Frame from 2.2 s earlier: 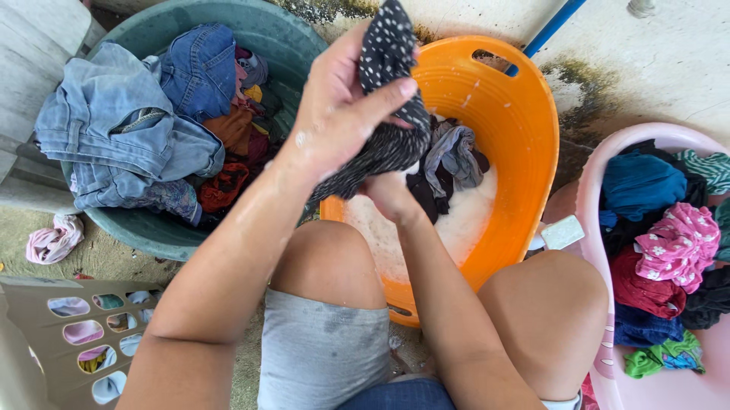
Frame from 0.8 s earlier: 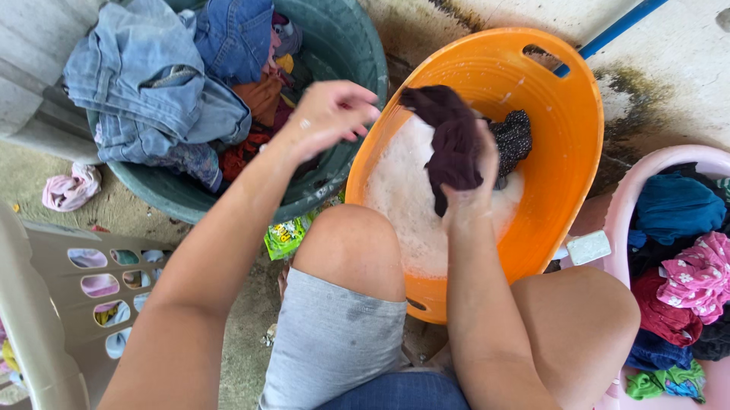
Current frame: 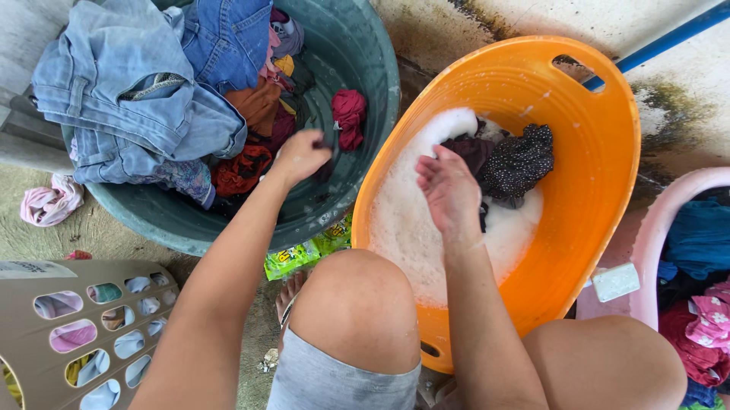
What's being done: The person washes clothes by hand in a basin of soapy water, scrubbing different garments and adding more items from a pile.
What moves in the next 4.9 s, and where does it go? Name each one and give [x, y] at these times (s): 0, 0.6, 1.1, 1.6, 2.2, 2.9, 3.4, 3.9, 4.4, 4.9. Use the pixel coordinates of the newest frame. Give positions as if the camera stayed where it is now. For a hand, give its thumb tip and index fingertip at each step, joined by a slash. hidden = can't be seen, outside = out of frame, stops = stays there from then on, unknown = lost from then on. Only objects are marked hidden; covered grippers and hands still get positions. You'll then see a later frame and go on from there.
dark brown garment: [321, 159] [467, 172] stops
crimson pink garment: [348, 117] [348, 117] [333, 128] [523, 145] [535, 193] stops
black garment with sparse dots: hidden hidden hidden hidden [268, 205] [525, 124] [513, 138] stops
red-orange patterned garment: [241, 170] [241, 170] [241, 170] [241, 170] [241, 170] [218, 181] [307, 151] [503, 162] [457, 162] [457, 162]
maroon garment: [282, 128] [282, 128] [282, 128] [282, 128] [282, 128] [282, 128] [282, 128] [282, 128] [276, 135] [270, 142]
rust brown garment: [257, 107] [257, 107] [257, 107] [257, 107] [257, 107] [257, 107] [257, 107] [257, 107] [257, 107] [243, 95]
left hand: [331, 153]/[327, 147] [356, 119]/[361, 63] [315, 114]/[311, 113] [337, 164]/[334, 141] [275, 202]/[270, 186] [266, 174]/[261, 144] [298, 149]/[283, 141] [334, 123]/[331, 121] [287, 134]/[290, 120] [267, 141]/[242, 121]
right hand: [449, 152]/[435, 144] [473, 183]/[460, 166] [460, 153]/[448, 145] [540, 145]/[508, 125] [436, 165]/[422, 158] [533, 147]/[511, 139] [468, 145]/[450, 133] [518, 175]/[488, 156] [439, 183]/[431, 181] [429, 167]/[416, 162]

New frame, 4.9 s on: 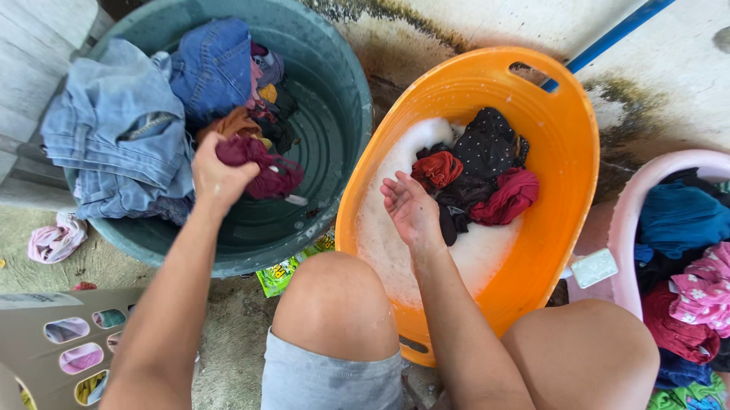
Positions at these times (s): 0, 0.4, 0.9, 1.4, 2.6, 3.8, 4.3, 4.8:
maroon garment: [258, 166] [258, 142] [521, 147] [372, 212] [400, 244] [463, 317] [468, 284] [474, 300]
rust brown garment: [232, 125] [154, 135] [458, 204] [431, 214] [431, 214] [431, 214] hidden hidden
mustard yellow garment: hidden hidden [399, 295] [588, 325] stops
grey-purple underwear: hidden [318, 190] [527, 198] hidden hidden [449, 233] [555, 216] [545, 274]
left hand: [255, 165]/[231, 149] [253, 142]/[217, 99] [504, 116]/[505, 97] [374, 208]/[381, 178] [395, 255]/[395, 211] [413, 272]/[423, 260] [477, 185]/[455, 170] [510, 267]/[491, 249]
right hand: [410, 177]/[398, 173] [341, 207]/[350, 171] [499, 185]/[511, 162] [484, 240]/[493, 227] [432, 278]/[439, 251] [471, 260]/[453, 246] [644, 223]/[621, 218] [637, 224]/[624, 225]

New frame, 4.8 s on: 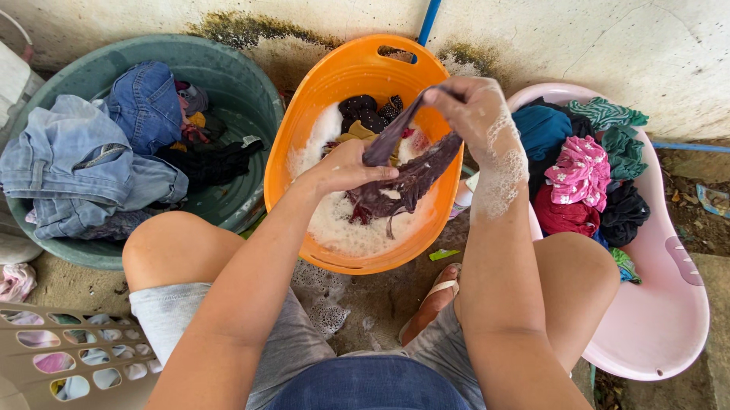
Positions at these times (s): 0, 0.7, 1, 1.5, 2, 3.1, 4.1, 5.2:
grey-purple underwear: [408, 165] [354, 168] [370, 147] [361, 149] [333, 121] [320, 150] [275, 143] [295, 170]
left hand: [392, 173]/[381, 169] [367, 135]/[369, 102] [349, 144]/[353, 132] [325, 103]/[335, 111] [335, 110]/[329, 84] [300, 100]/[312, 102] [266, 145]/[288, 130] [319, 161]/[307, 161]
right hand: [428, 97]/[431, 105] [372, 154]/[371, 136] [403, 127]/[403, 119] [423, 132]/[426, 120] [332, 176]/[335, 170] [472, 166]/[469, 161] [384, 238]/[383, 234] [341, 230]/[341, 222]

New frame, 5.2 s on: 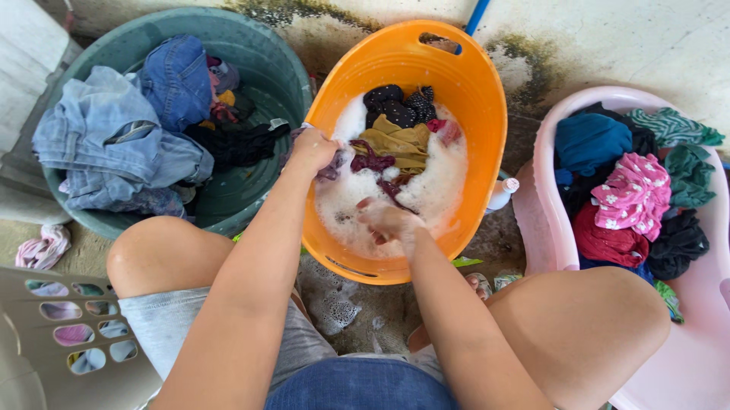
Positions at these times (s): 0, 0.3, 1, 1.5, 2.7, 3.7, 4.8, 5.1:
grey-purple underwear: [316, 154] [315, 152] [315, 168] [384, 164] [413, 181] [407, 171] [393, 155] [411, 165]
white soap bar: hidden hidden [393, 157] [398, 159] [460, 131] [455, 152] [413, 159] [377, 160]
left hand: [342, 146]/[330, 146] [333, 143]/[337, 145] [353, 174]/[347, 157] [403, 168]/[405, 149] [415, 167]/[418, 157] [403, 144]/[410, 138] [380, 128]/[375, 111] [362, 148]/[380, 147]
right hand: [359, 221]/[359, 211] [349, 240]/[347, 233] [385, 163]/[382, 155] [415, 152]/[420, 136] [447, 124]/[447, 109] [441, 136]/[444, 130] [426, 135]/[399, 130] [365, 162]/[377, 136]

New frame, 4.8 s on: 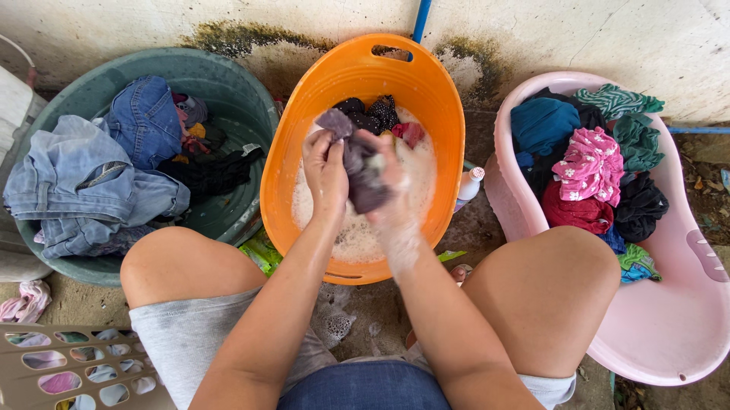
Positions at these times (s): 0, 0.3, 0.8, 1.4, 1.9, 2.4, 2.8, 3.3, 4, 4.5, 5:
grey-purple underwear: [359, 165] [379, 172] [369, 189] [337, 185] [357, 186] [377, 188] [365, 193] [369, 201] [349, 171] [383, 194] [337, 203]
white soap bar: [378, 166] [344, 171] [387, 158] [383, 163] [380, 167] [380, 167] [380, 167] [380, 167] [380, 167] [380, 167] hidden
left hand: [344, 141]/[338, 125] [332, 162]/[351, 159] [359, 171]/[371, 164] [342, 151]/[346, 150] [342, 156]/[355, 164] [371, 167]/[374, 162] [312, 126]/[321, 164] [374, 171]/[382, 178] [299, 143]/[313, 142] [381, 180]/[380, 180] [355, 183]/[347, 185]
right hand: [385, 142]/[360, 140] [331, 174]/[340, 149] [374, 160]/[366, 151] [332, 164]/[334, 146] [314, 167]/[313, 164] [367, 151]/[383, 165] [385, 173]/[394, 172] [380, 139]/[377, 152] [346, 176]/[344, 152] [385, 138]/[379, 140] [346, 167]/[339, 158]

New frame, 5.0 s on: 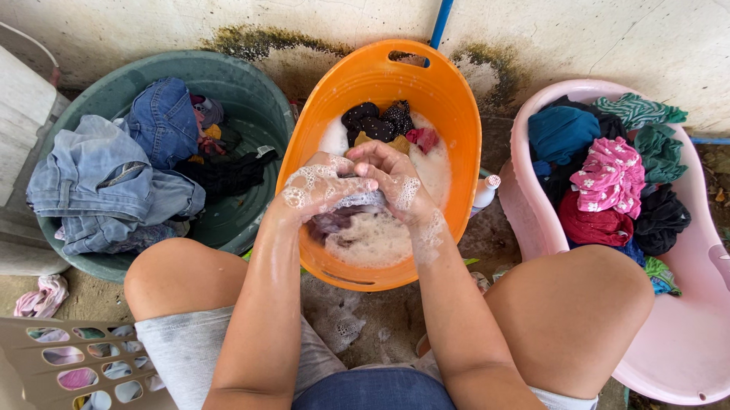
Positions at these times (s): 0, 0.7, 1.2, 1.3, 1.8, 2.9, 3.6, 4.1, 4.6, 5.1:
grey-purple underwear: [351, 207] [380, 235] [384, 174] [356, 140] [365, 197] [378, 195] [362, 168] [372, 185] [381, 200] [376, 171]
left hand: [370, 188]/[361, 189] [369, 175]/[385, 180] [375, 147]/[378, 134] [340, 127]/[342, 105] [365, 166]/[372, 164] [380, 159]/[384, 166] [325, 136]/[329, 139] [366, 160]/[375, 169] [395, 169]/[393, 173] [340, 134]/[337, 136]
right hand: [361, 172]/[355, 163] [357, 170]/[364, 168] [376, 157]/[371, 152] [354, 178]/[357, 169] [357, 165]/[360, 166] [387, 156]/[387, 157] [425, 162]/[415, 152] [350, 165]/[350, 173] [389, 142]/[377, 147] [409, 163]/[399, 151]

